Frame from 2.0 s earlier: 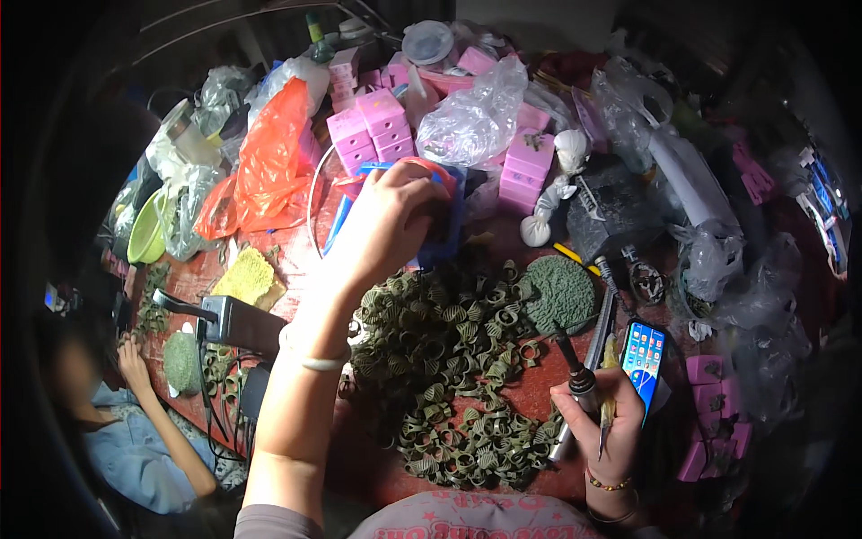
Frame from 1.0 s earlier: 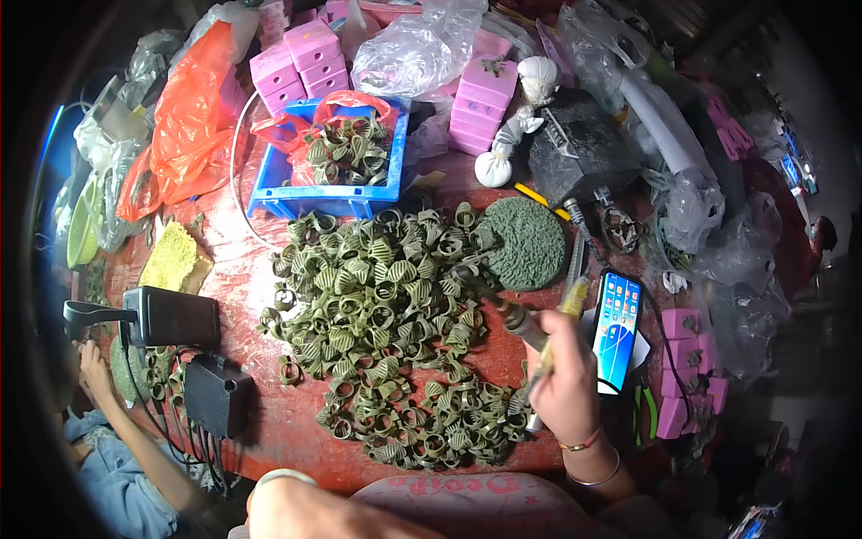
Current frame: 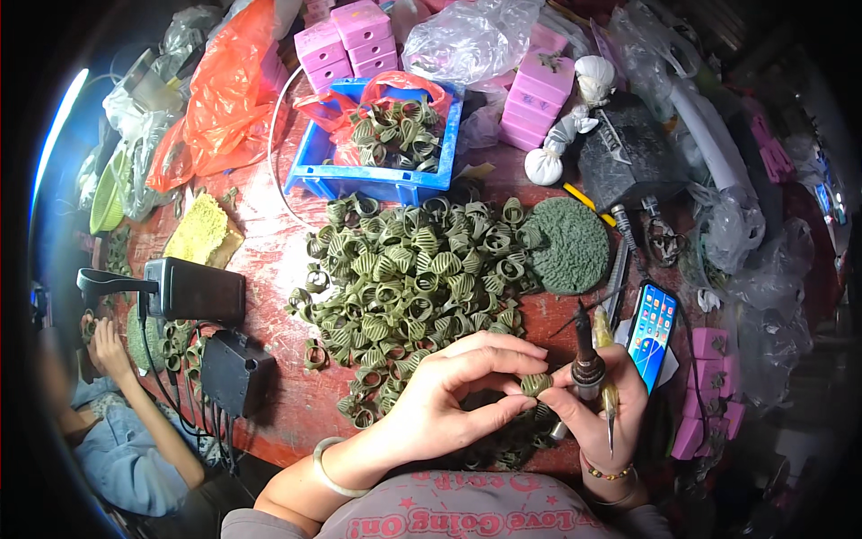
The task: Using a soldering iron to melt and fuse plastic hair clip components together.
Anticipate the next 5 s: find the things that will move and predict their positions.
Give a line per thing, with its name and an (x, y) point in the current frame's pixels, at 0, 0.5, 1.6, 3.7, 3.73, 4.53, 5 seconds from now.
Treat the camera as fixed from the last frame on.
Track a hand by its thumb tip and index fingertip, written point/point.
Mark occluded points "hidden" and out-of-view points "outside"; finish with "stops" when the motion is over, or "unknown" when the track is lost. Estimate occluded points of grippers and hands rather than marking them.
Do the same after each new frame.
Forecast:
soldering iron: (587, 367) (576, 372) (573, 366) (569, 359) (570, 359) (583, 364) (585, 360)
olive green ribbed ring piece: (536, 384) (531, 386) (532, 391) (534, 383) (536, 383) (506, 370) hidden
left hand: (521, 403)/(539, 369) (516, 387)/(538, 371) (518, 408)/(537, 370) (520, 401)/(533, 367) (520, 401)/(534, 367) (511, 398)/(512, 341) (470, 321)/(474, 292)

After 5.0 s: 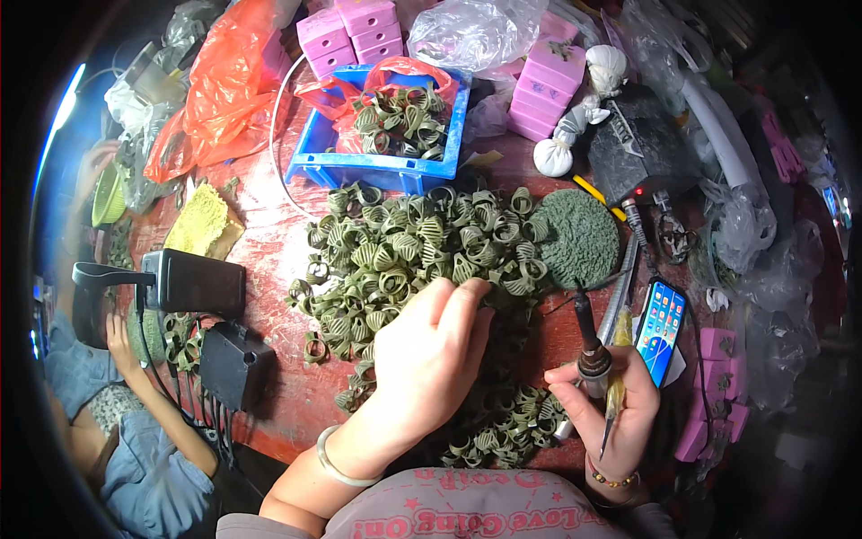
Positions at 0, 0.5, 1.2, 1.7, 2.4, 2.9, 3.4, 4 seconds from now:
soldering iron: (593, 360) (586, 354) (614, 333) (632, 303) (557, 378) (575, 377) (605, 371) (590, 372)
yellow-handled carving tool: (617, 380) (613, 377) (640, 367) (666, 350) (592, 381) (613, 384) (650, 393) (642, 390)
olive green ribbed ring piece: hidden hidden hidden (518, 348) (522, 374) (531, 381) (504, 352) (496, 351)
left hand: (475, 316)/(479, 286) (488, 330)/(490, 313) (498, 357)/(491, 358) (502, 368)/(506, 352) (526, 393)/(529, 359) (512, 377)/(531, 358) (478, 337)/(496, 329) (472, 332)/(483, 327)
right hand: (552, 384)/(581, 362) (553, 376)/(578, 359) (589, 355)/(610, 342) (638, 322)/(654, 315) (531, 402)/(555, 369) (545, 396)/(577, 368) (594, 396)/(622, 357) (578, 393)/(612, 358)

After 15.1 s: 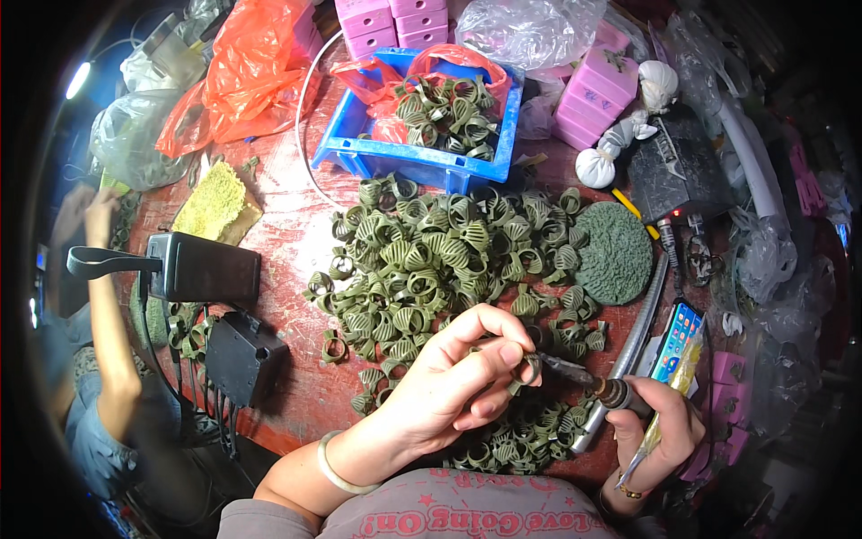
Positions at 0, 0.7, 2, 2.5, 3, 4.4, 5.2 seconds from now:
soldering iron: (612, 392) (647, 384) (702, 363) (693, 365) (682, 368) (627, 389) (608, 393)
yellow-handled carving tool: (660, 419) (680, 414) (687, 378) (681, 379) (677, 384) (666, 413) (656, 413)
right hand: (598, 413)/(637, 381) (637, 405)/(660, 380) (650, 398)/(664, 371) (637, 400)/(659, 373) (626, 405)/(653, 371) (615, 409)/(640, 381) (591, 413)/(629, 384)

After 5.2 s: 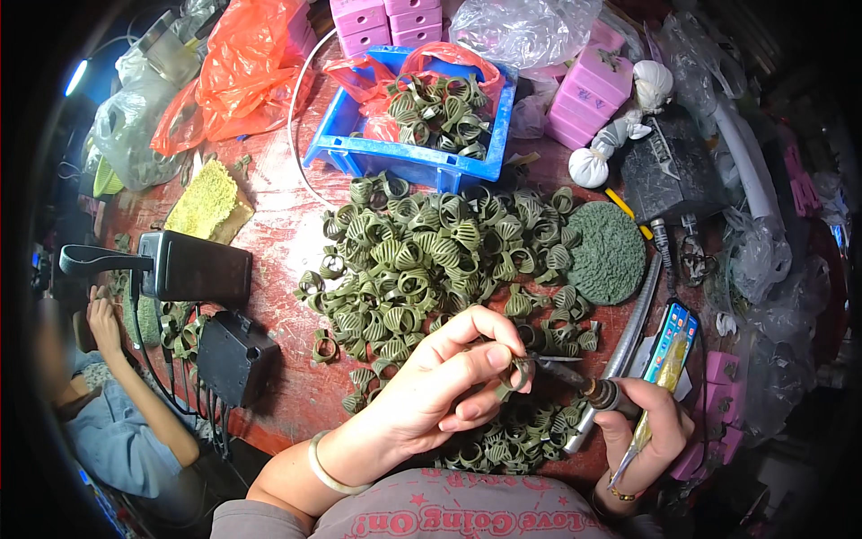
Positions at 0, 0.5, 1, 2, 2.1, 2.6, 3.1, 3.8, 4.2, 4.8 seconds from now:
soldering iron: (601, 393) (599, 393) (600, 392) (581, 397) (572, 392) (589, 396) (589, 399) (590, 396) (590, 396) (582, 400)
olive green ribbed ring piece: (517, 375) (517, 374) (516, 373) (492, 377) (480, 369) (478, 365) (483, 368) (483, 362) (483, 366) (483, 372)
left hand: (498, 344)/(504, 346) (498, 344)/(505, 346) (499, 342)/(505, 345) (470, 349)/(476, 348) (462, 343)/(465, 341) (466, 336)/(463, 334) (470, 345)/(476, 328) (468, 332)/(484, 328) unknown

